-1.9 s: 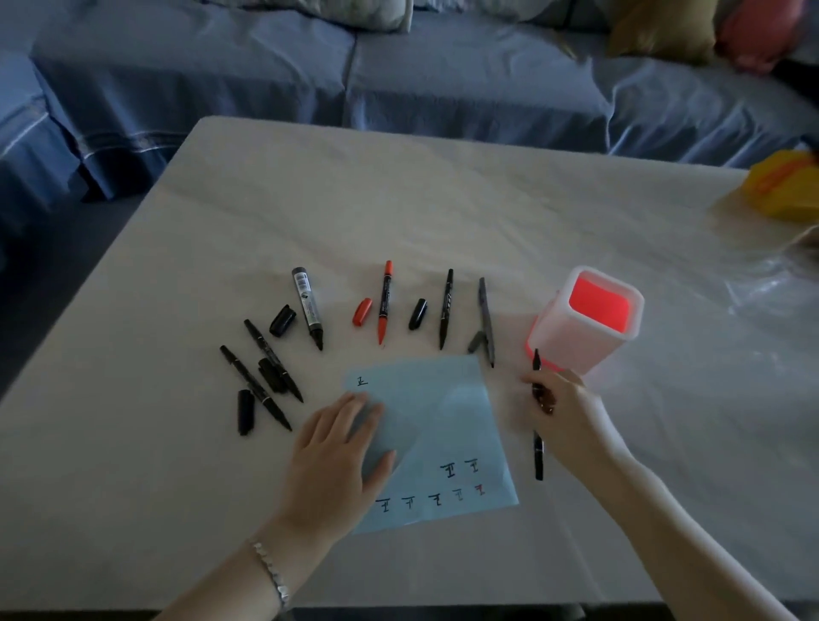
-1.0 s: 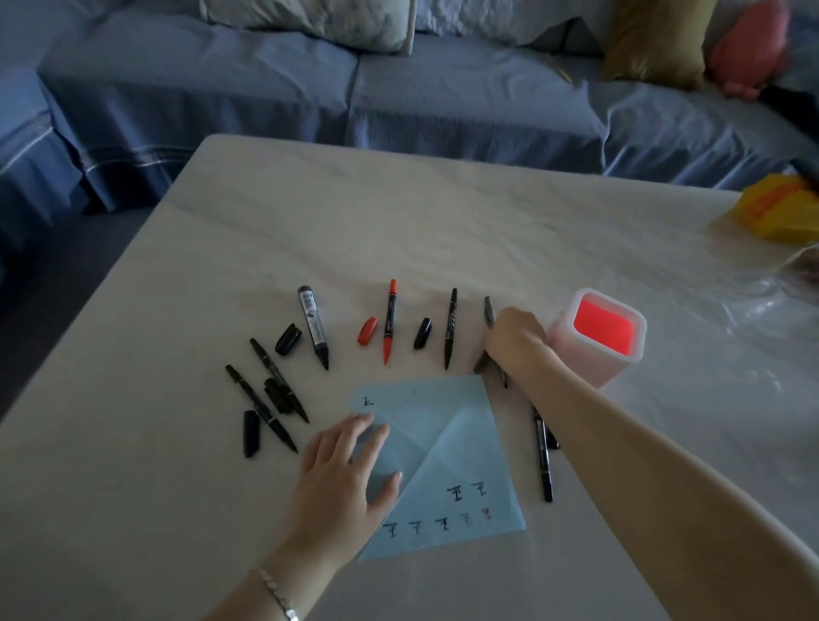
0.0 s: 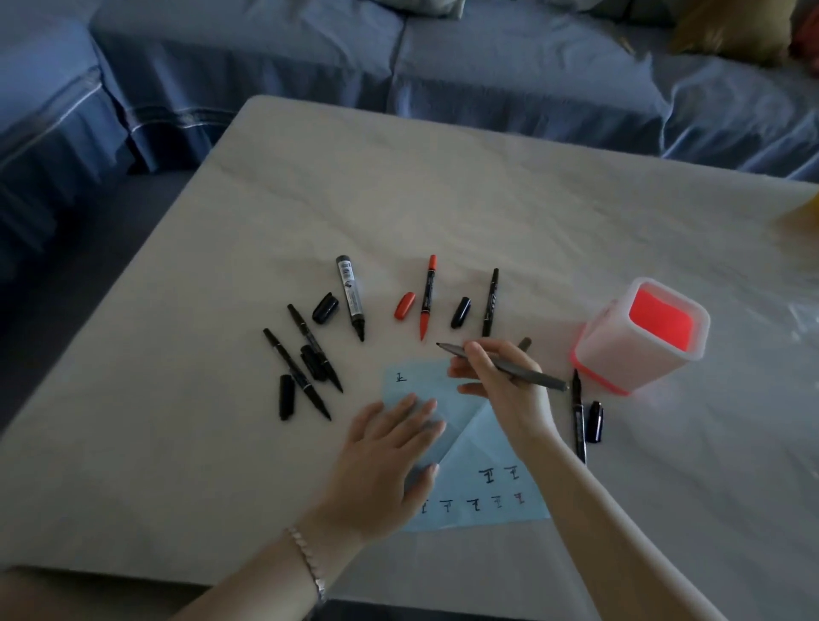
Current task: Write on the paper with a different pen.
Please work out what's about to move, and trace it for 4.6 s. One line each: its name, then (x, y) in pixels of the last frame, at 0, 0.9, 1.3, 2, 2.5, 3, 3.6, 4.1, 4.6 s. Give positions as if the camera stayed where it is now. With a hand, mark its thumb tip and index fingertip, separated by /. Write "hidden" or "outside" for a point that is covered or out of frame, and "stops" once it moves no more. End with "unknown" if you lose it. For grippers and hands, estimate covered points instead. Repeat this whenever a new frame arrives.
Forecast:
gray pen: (503, 365) (477, 366) (480, 365) (494, 364) (593, 301) (547, 344) (532, 336) stops
thin black marker: (490, 305) (490, 305) (490, 305) (490, 305) (490, 305) (490, 305) (488, 308) (551, 293) (499, 355)
right hand: (465, 348)/(460, 348) (436, 350)/(449, 371) (439, 354)/(451, 372) (449, 352)/(458, 365) (554, 300)/(542, 321) (532, 342)/(548, 356) (487, 314)/(502, 329) (518, 296)/(529, 303) (447, 336)/(454, 348)

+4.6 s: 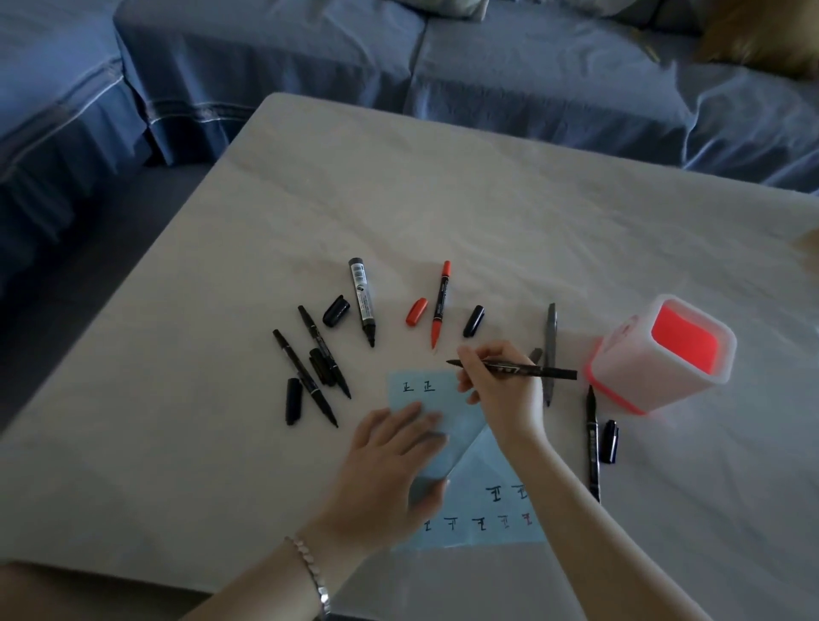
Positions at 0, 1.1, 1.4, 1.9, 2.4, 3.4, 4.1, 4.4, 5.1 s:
thin black marker: (513, 369) (505, 377) (504, 380) (517, 380) (549, 343) (491, 321) stops
red marker: (440, 305) (440, 305) (440, 305) (440, 305) (440, 305) (440, 305) (516, 290) (570, 376) (518, 382)
left hand: (445, 483)/(447, 444) (442, 478)/(444, 444) (442, 478)/(444, 443) (443, 478)/(444, 443) (445, 481)/(444, 443) (446, 481)/(445, 445) (445, 482)/(444, 444) (432, 466)/(457, 436) (461, 490)/(467, 445)
right hand: (460, 347)/(467, 360) (469, 363)/(481, 387) (467, 365)/(481, 390) (480, 360)/(488, 384) (523, 320)/(525, 371) (441, 303)/(455, 313) (480, 298)/(485, 310) (529, 359)/(519, 352) (477, 358)/(481, 382)

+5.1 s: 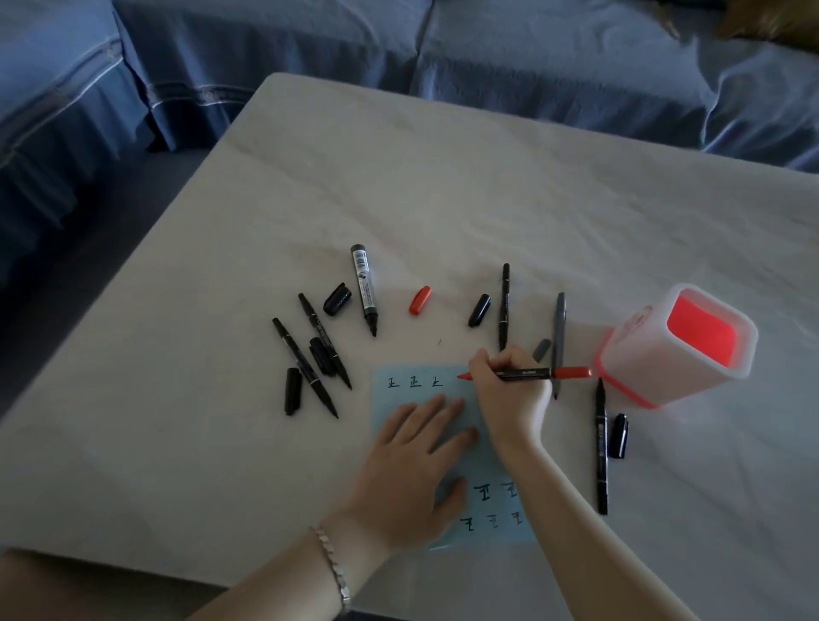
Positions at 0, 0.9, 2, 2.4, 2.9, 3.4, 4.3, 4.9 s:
red marker: (526, 374) (523, 376) (544, 374) (569, 291) (457, 293) (450, 294) stops
thick black labeled marker: (366, 289) (366, 289) (366, 289) (366, 289) (366, 289) (365, 291) (585, 367) (542, 372)
left hand: (465, 484)/(472, 438) (464, 481)/(470, 436) (462, 482)/(469, 438) (452, 480)/(461, 433) (443, 474)/(455, 438) (443, 478)/(458, 441) (435, 479)/(470, 441) (462, 467)/(467, 450)
right hand: (482, 349)/(487, 374) (480, 357)/(484, 377) (494, 345)/(498, 365) (519, 291)/(512, 310) (442, 298)/(470, 308) (360, 285)/(394, 298) (540, 354)/(538, 343) (496, 351)/(508, 374)

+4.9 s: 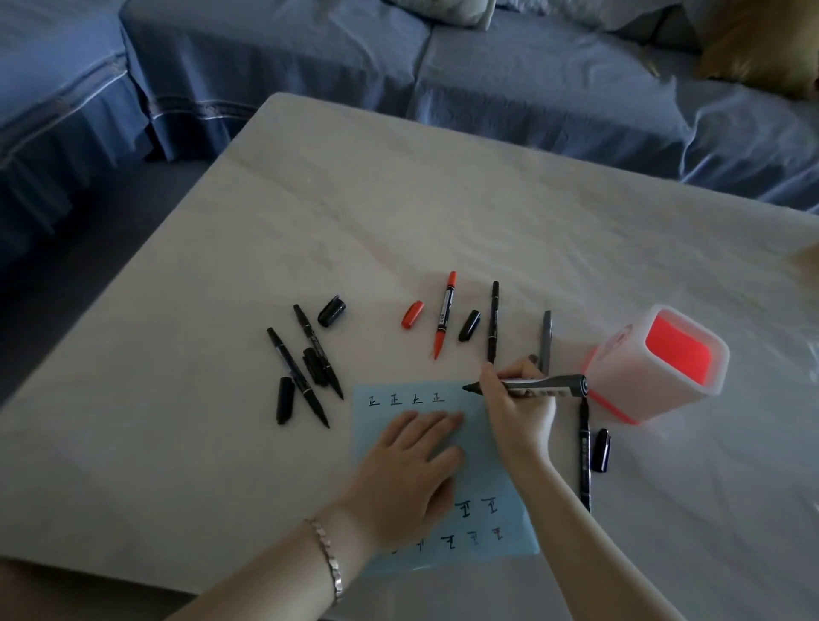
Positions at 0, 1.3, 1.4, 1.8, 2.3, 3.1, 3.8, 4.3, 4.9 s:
thick black labeled marker: (529, 387) (515, 390) (515, 390) (522, 392) (527, 348) (380, 316) (357, 318) stops
thin black marker: (319, 351) (319, 351) (319, 351) (319, 351) (319, 351) (319, 351) (317, 348) (568, 338) (550, 396)
left hand: (449, 479)/(455, 462) (451, 478)/(464, 445) (452, 480)/(465, 445) (451, 479)/(463, 448) (449, 485)/(452, 459) (415, 501)/(416, 461) (411, 501)/(413, 458) (409, 490)/(411, 454) (478, 506)/(477, 457)
right hand: (485, 365)/(495, 388) (475, 372)/(484, 392) (475, 374)/(485, 396) (486, 378)/(494, 398) (503, 325)/(498, 370) (370, 307)/(390, 317) (317, 329)/(330, 334) (558, 297)/(530, 330) (497, 362)/(510, 394)

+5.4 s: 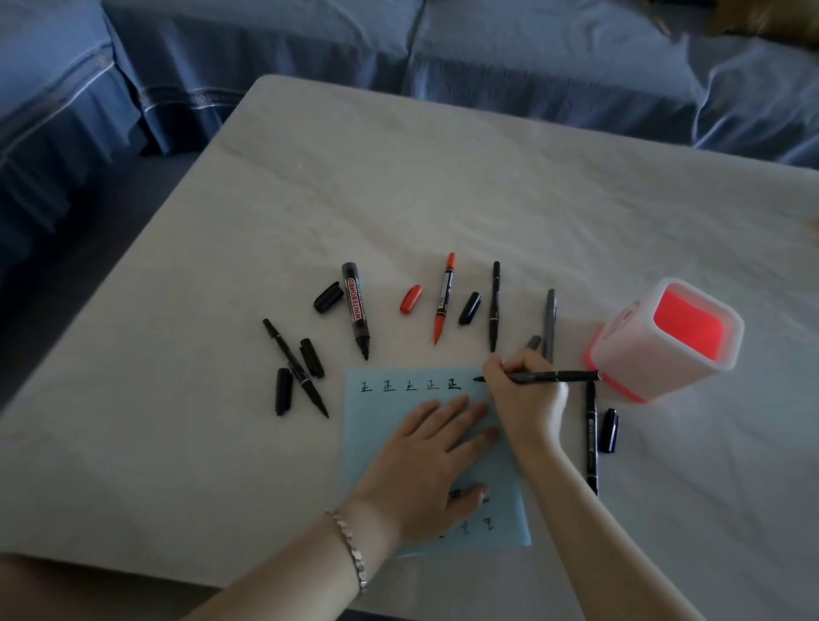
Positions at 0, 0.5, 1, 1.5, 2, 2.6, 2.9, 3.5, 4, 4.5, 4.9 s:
thin black marker: (537, 376) (539, 379) (537, 378) (558, 374) (490, 333) (320, 315) (306, 307) (292, 339) stops
thin black marker: (296, 368) (296, 368) (296, 368) (296, 368) (296, 368) (296, 368) (296, 368) (300, 368) (499, 305) (462, 367) (468, 388)
left hand: (484, 487)/(487, 435) (483, 485)/(485, 434) (483, 487)/(487, 434) (478, 478)/(478, 442) (380, 502)/(389, 461) (387, 503)/(394, 458) (388, 502)/(396, 457) (385, 498)/(392, 455) (378, 503)/(381, 461) (403, 494)/(405, 457) (401, 493)/(404, 454)
right hand: (493, 356)/(499, 380) (495, 365)/(507, 386) (491, 365)/(504, 387) (507, 344)/(515, 367) (472, 305)/(480, 349) (302, 317)/(323, 310) (303, 323)/(320, 319) (307, 378)/(331, 373) (460, 320)/(456, 333) (403, 351)/(409, 362) (415, 360)/(424, 390)

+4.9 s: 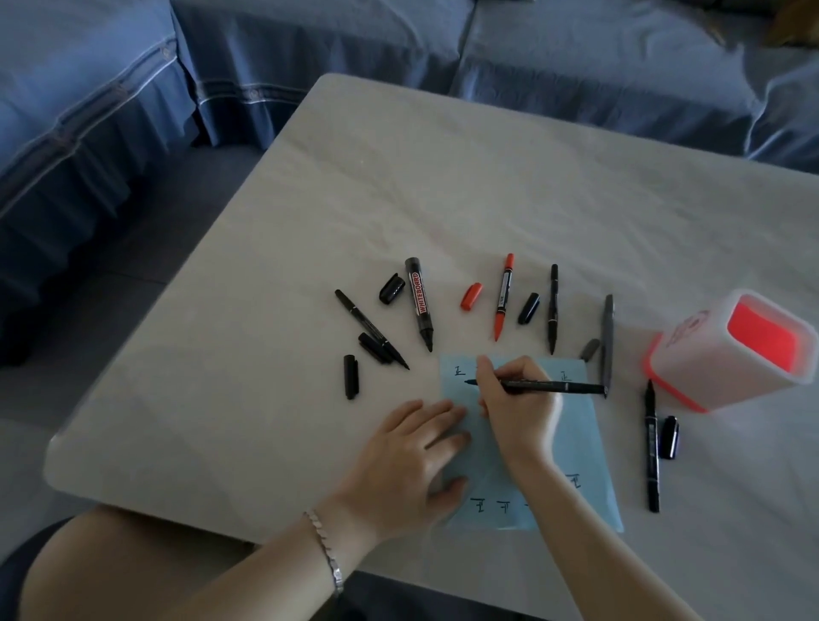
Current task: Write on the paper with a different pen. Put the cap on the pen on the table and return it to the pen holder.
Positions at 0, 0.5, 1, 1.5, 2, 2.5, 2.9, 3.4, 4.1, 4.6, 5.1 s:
thin black marker: (535, 385) (525, 387) (525, 384) (526, 383) (532, 383) (553, 382) (583, 401) (654, 376) (656, 397) (661, 379) (546, 342)
black pen cap: (351, 376) (351, 376) (351, 376) (351, 376) (351, 376) (351, 376) (349, 371) (470, 355) (524, 395) (547, 396) (511, 353)
left hand: (465, 482)/(464, 445) (466, 483)/(464, 446) (464, 481)/(462, 445) (464, 479)/(462, 445) (465, 478)/(464, 445) (431, 427)/(435, 403) (359, 366)/(333, 369) (479, 365)/(477, 354) (536, 410)/(544, 400) (592, 401)/(588, 400) (551, 341)/(525, 355)
right hand: (480, 355)/(491, 384) (480, 365)/(493, 391) (480, 365)/(492, 391) (480, 368)/(491, 390) (488, 372)/(500, 393) (493, 355)/(511, 379) (547, 371)/(537, 402) (614, 339)/(603, 376) (664, 333)/(590, 392) (608, 343)/(608, 395) (594, 330)/(595, 392)

